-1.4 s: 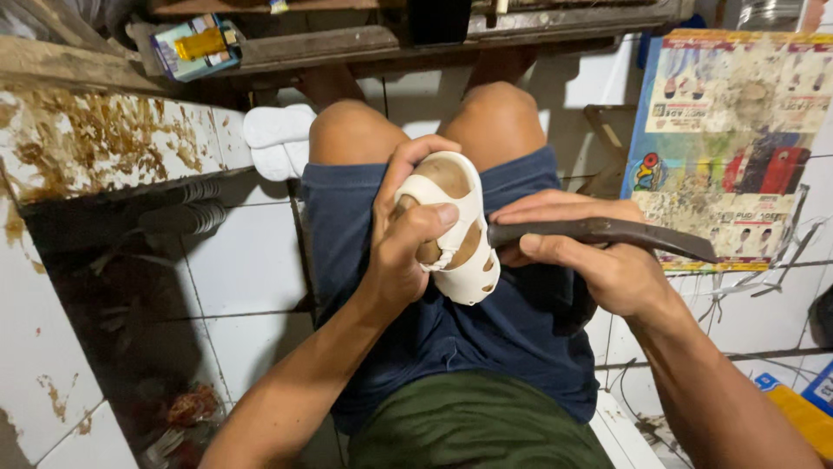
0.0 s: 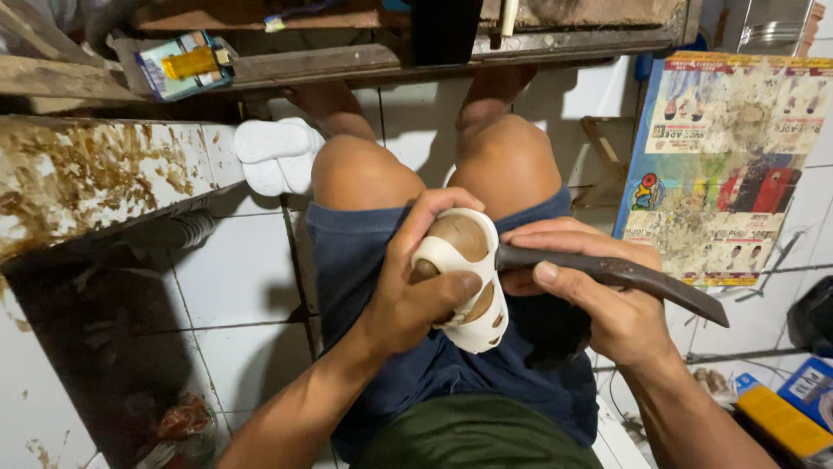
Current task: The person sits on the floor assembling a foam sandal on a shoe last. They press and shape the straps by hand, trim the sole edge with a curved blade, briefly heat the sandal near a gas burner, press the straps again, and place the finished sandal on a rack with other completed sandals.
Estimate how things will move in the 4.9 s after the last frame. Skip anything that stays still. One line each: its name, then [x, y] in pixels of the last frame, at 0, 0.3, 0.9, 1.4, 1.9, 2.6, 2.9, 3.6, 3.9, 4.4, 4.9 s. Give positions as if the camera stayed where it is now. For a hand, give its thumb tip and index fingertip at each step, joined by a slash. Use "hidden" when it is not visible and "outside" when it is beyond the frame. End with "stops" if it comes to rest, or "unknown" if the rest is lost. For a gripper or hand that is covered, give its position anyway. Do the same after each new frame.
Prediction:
white sandal on shoe last: [462, 279] [461, 285] [525, 307] [541, 317] [533, 374] [525, 389] [517, 396] [480, 182] [480, 186] [507, 392] [436, 296]
dark T-shaped cobbler's hammer: [601, 279] [640, 258] [662, 221] [748, 362] stops
left hand: [471, 285]/[474, 211] [477, 306]/[480, 216] [568, 389]/[533, 236] [593, 398]/[559, 247] [572, 451]/[570, 341] [571, 463]/[551, 358] outside/[516, 322] [497, 224]/[493, 134] [484, 220]/[478, 146] [438, 426]/[525, 273] [431, 379]/[373, 227]
right hand: [543, 273]/[519, 249] [552, 267]/[526, 249] [645, 202]/[668, 179] [523, 370]/[577, 309] [532, 449]/[535, 286] [545, 467]/[521, 290] [516, 441]/[526, 305] [506, 183]/[503, 86] [492, 185]/[492, 117] [574, 357]/[523, 237] [513, 341]/[476, 248]

